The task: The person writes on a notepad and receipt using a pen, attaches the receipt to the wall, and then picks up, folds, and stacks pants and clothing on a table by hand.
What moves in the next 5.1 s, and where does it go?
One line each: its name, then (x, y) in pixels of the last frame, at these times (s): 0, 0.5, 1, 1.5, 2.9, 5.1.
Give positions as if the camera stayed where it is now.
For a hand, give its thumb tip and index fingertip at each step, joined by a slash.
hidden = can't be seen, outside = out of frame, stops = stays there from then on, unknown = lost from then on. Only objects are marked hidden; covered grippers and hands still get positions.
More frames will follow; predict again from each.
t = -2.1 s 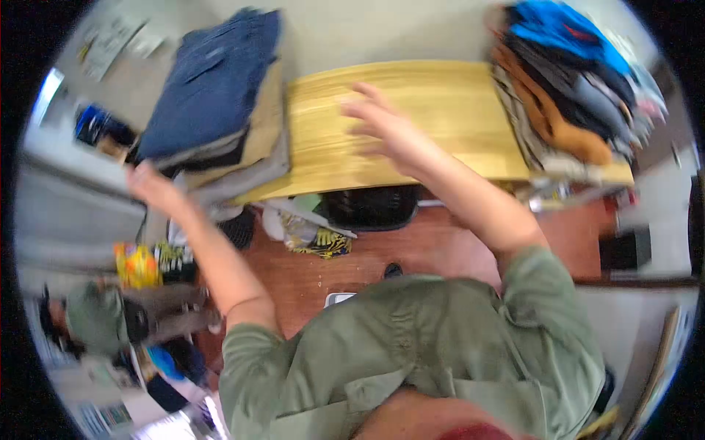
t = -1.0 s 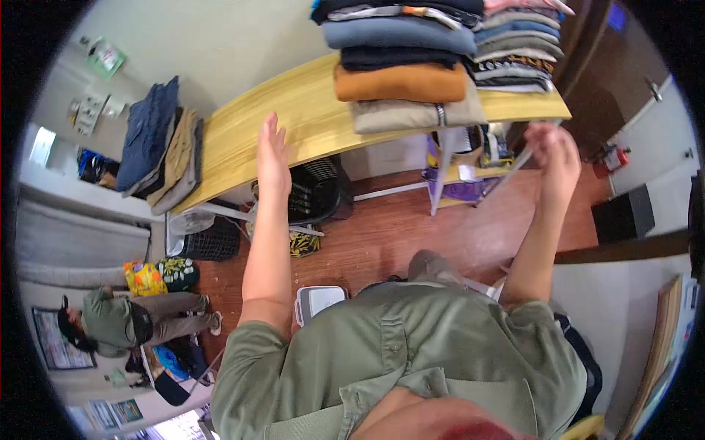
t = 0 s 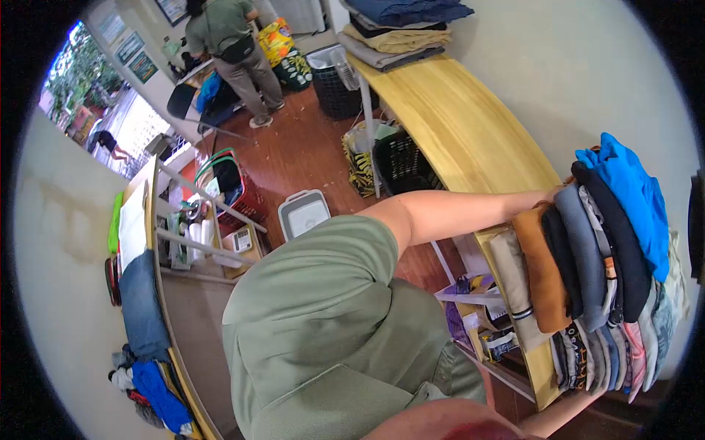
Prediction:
blue denim jeans: (143, 302) (143, 302) (139, 320) (99, 289) (290, 165) hidden
left hand: (579, 195)/(589, 209) (391, 162)/(375, 137) (157, 294)/(139, 292) (66, 238)/(67, 237) (270, 148)/(293, 157) unknown
right hand: (628, 380)/(627, 370) (466, 310)/(468, 284) (398, 251)/(389, 238) (364, 226)/(352, 221) (341, 153)/(335, 156) unknown

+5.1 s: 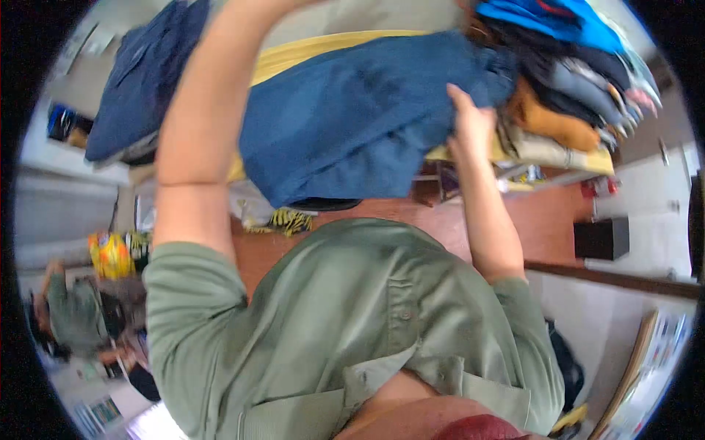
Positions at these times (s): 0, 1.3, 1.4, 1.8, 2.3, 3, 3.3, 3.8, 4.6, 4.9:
blue denim jeans: hidden (358, 119) (357, 121) (338, 107) (346, 111) (351, 99) (342, 117) (340, 111) (340, 95) (343, 94)

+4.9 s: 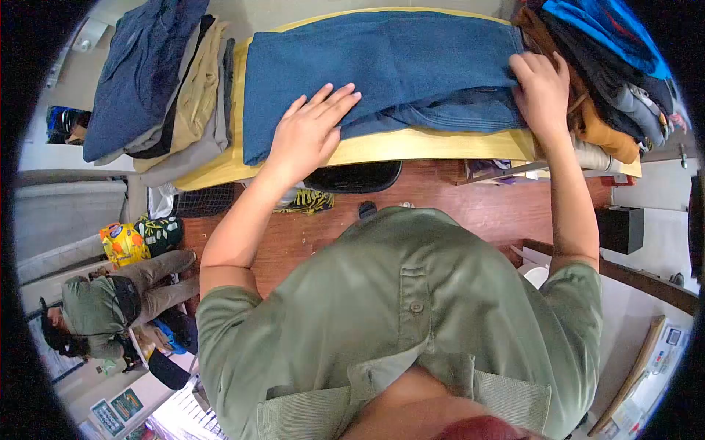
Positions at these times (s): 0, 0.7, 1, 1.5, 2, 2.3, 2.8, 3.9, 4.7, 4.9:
left hand: (331, 125)/(356, 92) (259, 149)/(271, 129) (289, 74)/(285, 52) (311, 50)/(279, 28) (382, 117)/(354, 70) (386, 122)/(358, 72) (385, 115)/(357, 70) stops
right hand: (519, 74)/(514, 54) (540, 81)/(532, 68) (504, 37)/(503, 13) (467, 39)/(489, 18) (487, 34)/(501, 8) (460, 82)/(471, 54) (467, 85)/(475, 58) unknown

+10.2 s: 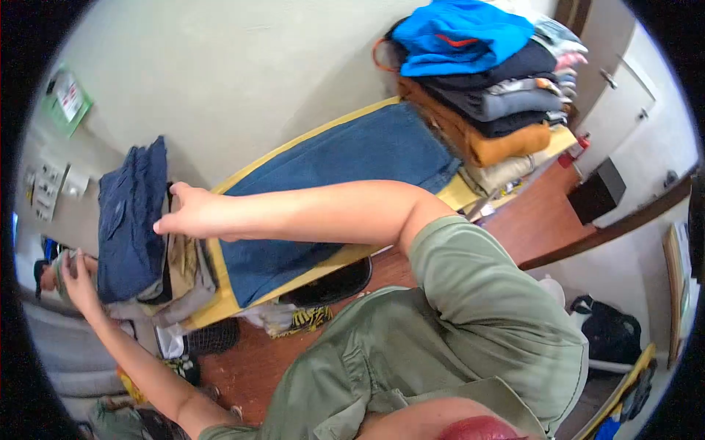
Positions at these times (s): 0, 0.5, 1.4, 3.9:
folded pale leaf-print clothes: (551, 30) (551, 30) (551, 30) (280, 128)
left hand: (80, 248)/(74, 248) (215, 97)/(201, 61) (560, 10)/outside (219, 241)/(217, 201)
right hand: (156, 225)/(170, 193) (455, 212)/(434, 183) (582, 44)/(574, 26) (253, 87)/(226, 115)

